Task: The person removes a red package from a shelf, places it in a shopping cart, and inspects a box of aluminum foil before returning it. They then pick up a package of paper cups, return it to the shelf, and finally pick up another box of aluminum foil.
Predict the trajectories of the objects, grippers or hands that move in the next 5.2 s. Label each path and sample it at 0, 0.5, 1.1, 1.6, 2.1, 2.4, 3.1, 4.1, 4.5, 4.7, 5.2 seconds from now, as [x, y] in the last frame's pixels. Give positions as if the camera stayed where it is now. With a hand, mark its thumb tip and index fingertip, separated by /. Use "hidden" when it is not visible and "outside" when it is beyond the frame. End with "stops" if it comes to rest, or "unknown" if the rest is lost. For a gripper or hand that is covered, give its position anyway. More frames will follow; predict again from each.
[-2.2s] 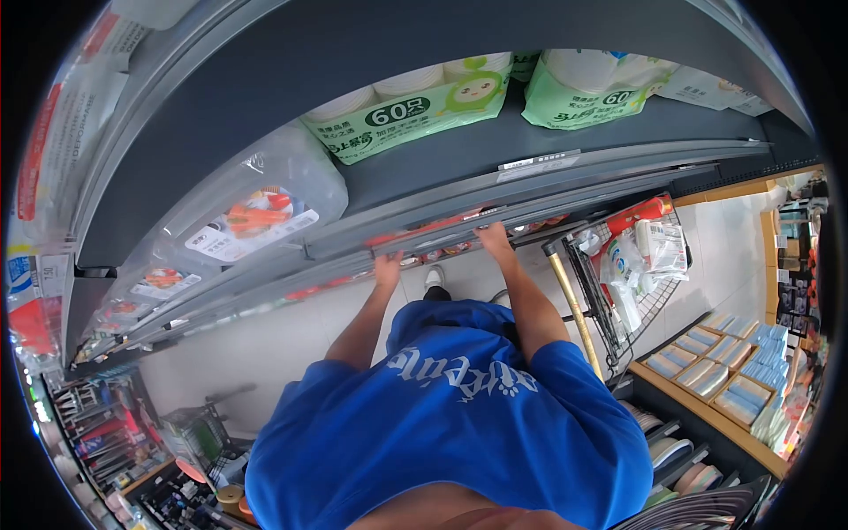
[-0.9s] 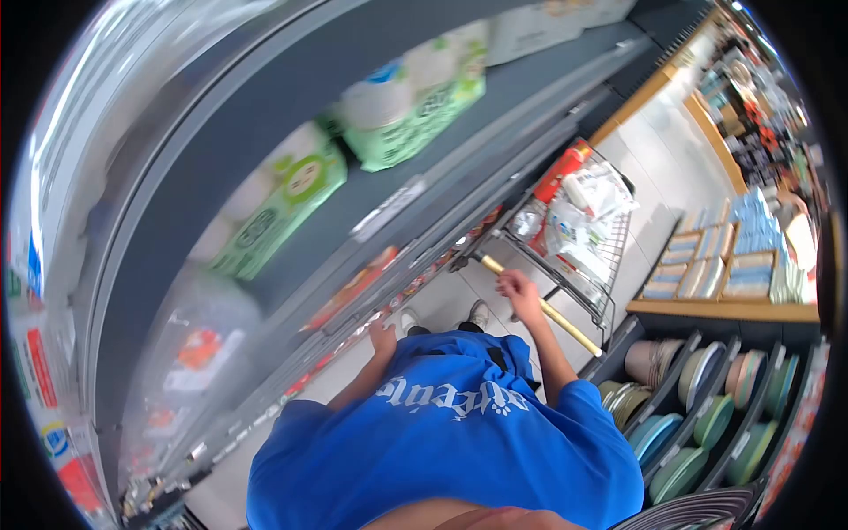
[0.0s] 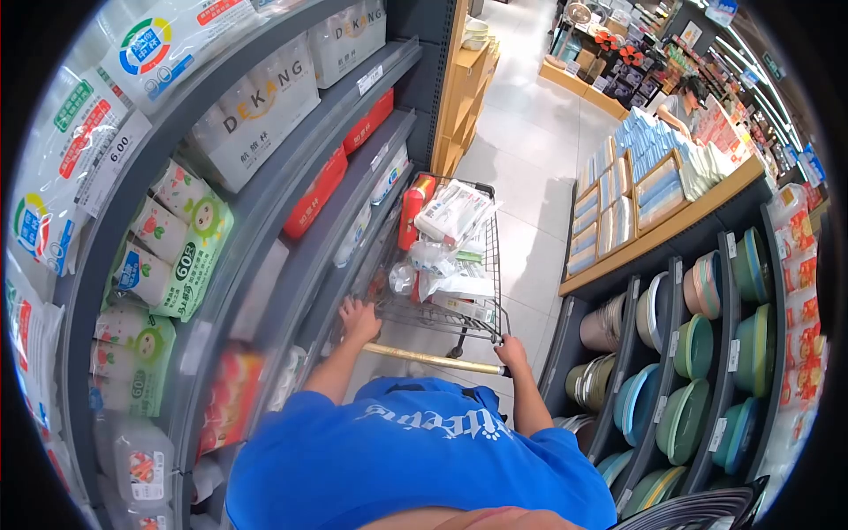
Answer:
wire shopping cart with yellow handle: [440, 265] [441, 266] [425, 290] [430, 309] [439, 344] [433, 374] [407, 415] [359, 458] [346, 471] [335, 476] [320, 488]
left hand: [379, 321]/[370, 306] [372, 334]/[366, 321] [360, 355]/[355, 340] [362, 373]/[357, 356] [362, 404]/[356, 389] [360, 437]/[351, 421] [340, 477]/[336, 465] [304, 505]/[300, 495] [294, 503]/[289, 499] [288, 507]/[284, 503] [281, 519]/[277, 514]
right hand: [496, 348]/[503, 341] [493, 354]/[497, 350] [481, 387]/[489, 383] [481, 412]/[488, 408] [473, 447]/[486, 440] [468, 464]/[479, 456] [453, 495]/[456, 495] [405, 527]/[409, 525] outside outside outside

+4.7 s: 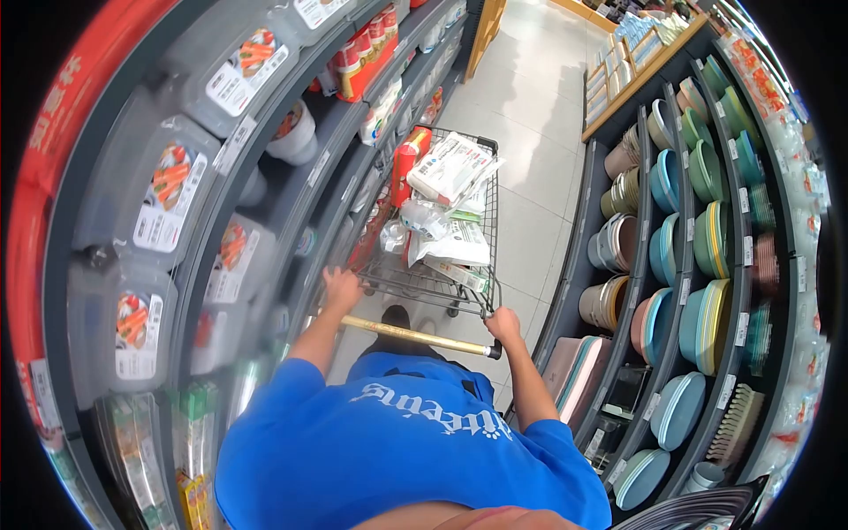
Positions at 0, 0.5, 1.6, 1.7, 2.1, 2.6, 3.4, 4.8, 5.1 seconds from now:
wire shopping cart with yellow handle: [435, 225] [407, 260] [353, 381] [352, 387] [377, 353] [380, 357] [381, 353] [348, 417] [348, 417]
white and green aluminum foil box: [130, 457] [130, 457] [130, 457] [130, 457] [130, 457] [157, 514] [158, 515] [286, 494] [293, 493]
left hand: [365, 287]/[357, 287] [345, 332]/[337, 326] [306, 469]/[303, 467] [305, 475]/[301, 472] [275, 528]/[271, 524] outside outside outside [313, 520]/[312, 515]
right hand: [489, 321]/[495, 322] [469, 354]/[474, 358] [438, 451]/[446, 454] [435, 457]/[445, 459] [441, 457]/[457, 453] [448, 456]/[459, 444] [450, 452]/[461, 442] [366, 486]/[371, 459] outside/[322, 512]

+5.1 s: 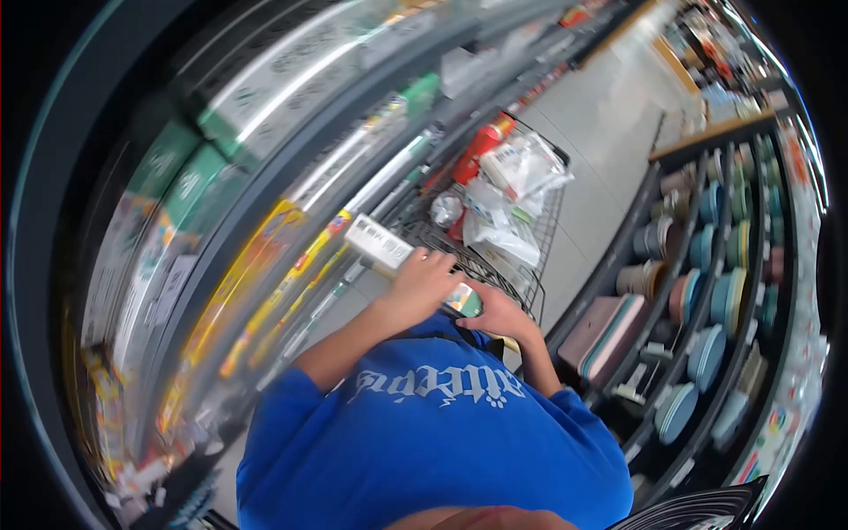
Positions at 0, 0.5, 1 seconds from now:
white and green aluminum foil box: [413, 265] [479, 264] [496, 261]
left hand: [443, 297]/[455, 279] [385, 263]/[373, 247] [382, 283]/[374, 265]
right hand: [462, 324]/[459, 287] [522, 314]/[519, 288] [519, 290]/[523, 275]

